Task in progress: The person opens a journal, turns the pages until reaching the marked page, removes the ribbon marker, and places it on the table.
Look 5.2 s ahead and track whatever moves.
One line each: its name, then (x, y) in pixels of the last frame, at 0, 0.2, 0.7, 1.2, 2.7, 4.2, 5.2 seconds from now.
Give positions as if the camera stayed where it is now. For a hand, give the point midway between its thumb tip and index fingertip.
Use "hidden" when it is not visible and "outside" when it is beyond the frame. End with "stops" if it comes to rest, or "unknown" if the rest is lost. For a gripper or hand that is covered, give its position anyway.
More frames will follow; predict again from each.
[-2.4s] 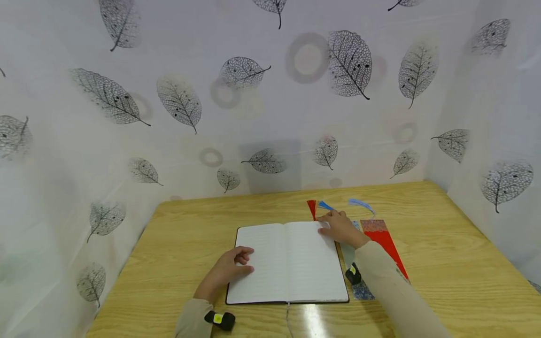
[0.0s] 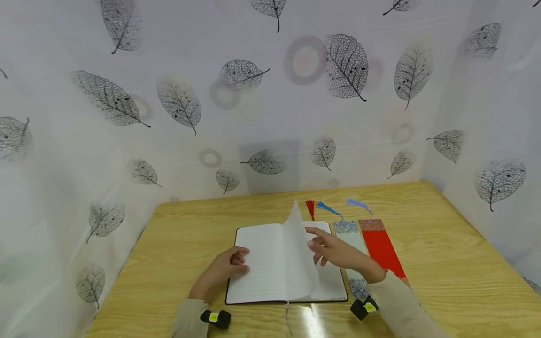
left hand: (248, 261) (244, 260) (232, 252) (229, 247) (255, 265) unknown
right hand: (306, 237) (302, 237) (285, 246) (274, 259) (272, 267) (310, 226) (317, 223)

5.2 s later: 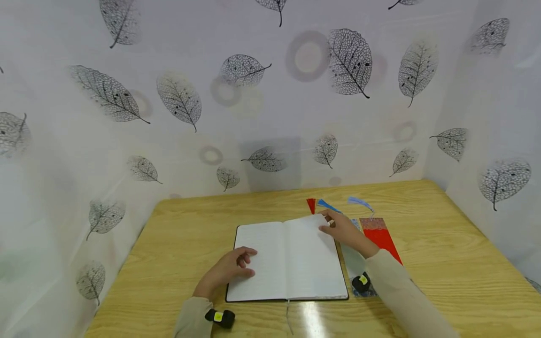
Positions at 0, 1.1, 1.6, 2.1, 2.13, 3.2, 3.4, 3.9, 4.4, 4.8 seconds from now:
left hand: (256, 264) (251, 262) (243, 258) (235, 251) (235, 250) (240, 247) (246, 249) (254, 253) (257, 260) (258, 262)
right hand: (319, 221) (322, 231) (313, 234) (290, 240) (289, 241) (274, 262) (274, 263) (274, 263) (280, 261) (311, 240)

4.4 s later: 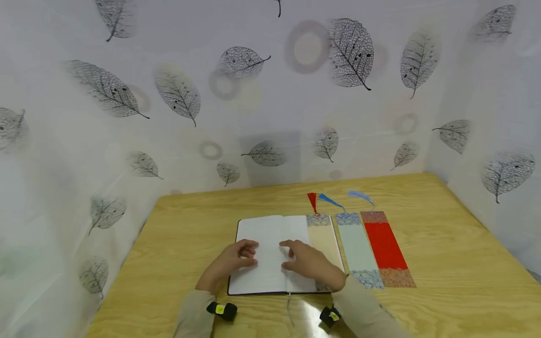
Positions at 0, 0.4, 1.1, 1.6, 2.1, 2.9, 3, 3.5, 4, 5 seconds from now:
cream bookmark with red tassel: (325, 248) (325, 248) (323, 250) (327, 250) (336, 238) (395, 208) (399, 215) (418, 236) (418, 242) (418, 245)
left hand: (258, 254) (259, 256) (259, 256) (259, 256) (259, 256) (259, 255) (258, 256) (259, 256) (259, 255) (244, 253)
right hand: (281, 255) (312, 234) (325, 238) (330, 237) (340, 220) (405, 194) (408, 201) (421, 220) (422, 231) (428, 228)

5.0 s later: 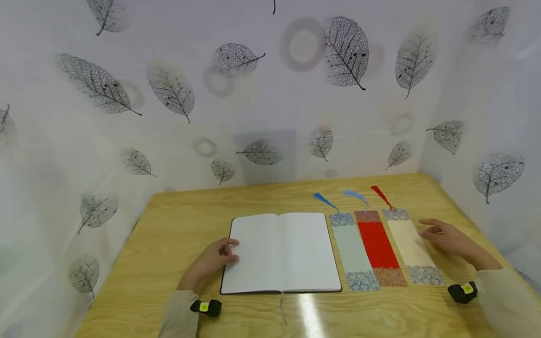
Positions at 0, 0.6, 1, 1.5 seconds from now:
black-covered journal: (280, 253) (279, 251) (284, 249) (304, 247)
left hand: (238, 252) (224, 240) (240, 230) (301, 241)
right hand: (420, 228) (423, 222) (411, 222) (392, 217)

